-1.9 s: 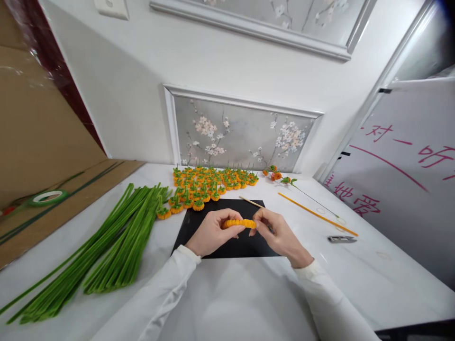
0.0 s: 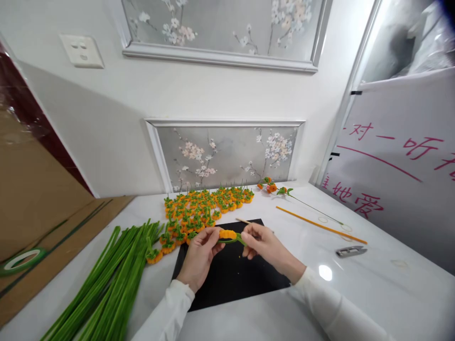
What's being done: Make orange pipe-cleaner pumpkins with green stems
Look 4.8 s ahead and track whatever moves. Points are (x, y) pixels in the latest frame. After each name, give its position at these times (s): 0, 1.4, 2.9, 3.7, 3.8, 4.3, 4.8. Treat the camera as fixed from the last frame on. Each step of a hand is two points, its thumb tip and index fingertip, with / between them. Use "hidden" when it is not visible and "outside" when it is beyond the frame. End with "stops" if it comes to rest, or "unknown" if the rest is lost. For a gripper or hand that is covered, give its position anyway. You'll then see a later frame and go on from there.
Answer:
orange pipe-cleaner coil on a green stem: (227, 234) (229, 245) (236, 249) (232, 265) (233, 266) (230, 259) (233, 256)
left hand: (220, 231)/(221, 230) (217, 229)/(215, 236) (233, 258)/(234, 237) (237, 247)/(241, 247) (239, 248)/(242, 254) (236, 248)/(235, 252) (239, 256)/(239, 252)
right hand: (240, 234)/(244, 240) (243, 248)/(234, 239) (255, 243)/(247, 250) (242, 250)/(243, 251) (242, 249)/(244, 253) (254, 239)/(250, 239) (243, 251)/(239, 251)

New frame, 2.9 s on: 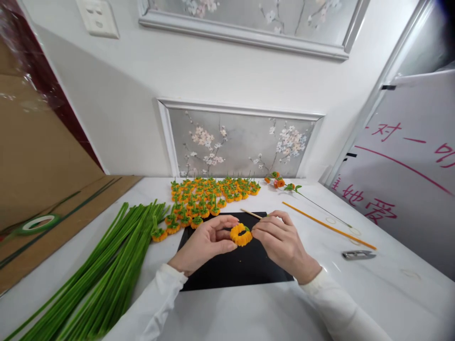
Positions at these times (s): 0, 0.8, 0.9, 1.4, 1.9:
orange pipe-cleaner coil on a green stem: (240, 235) (234, 250) (235, 252) (232, 244) (235, 242)
left hand: (237, 243)/(239, 224) (242, 234)/(245, 235) (243, 235)/(245, 242) (240, 235)/(238, 238) (242, 243)/(242, 239)
right hand: (260, 232)/(251, 238) (245, 237)/(246, 239) (246, 237)/(246, 241) (258, 229)/(254, 228) (246, 239)/(242, 238)

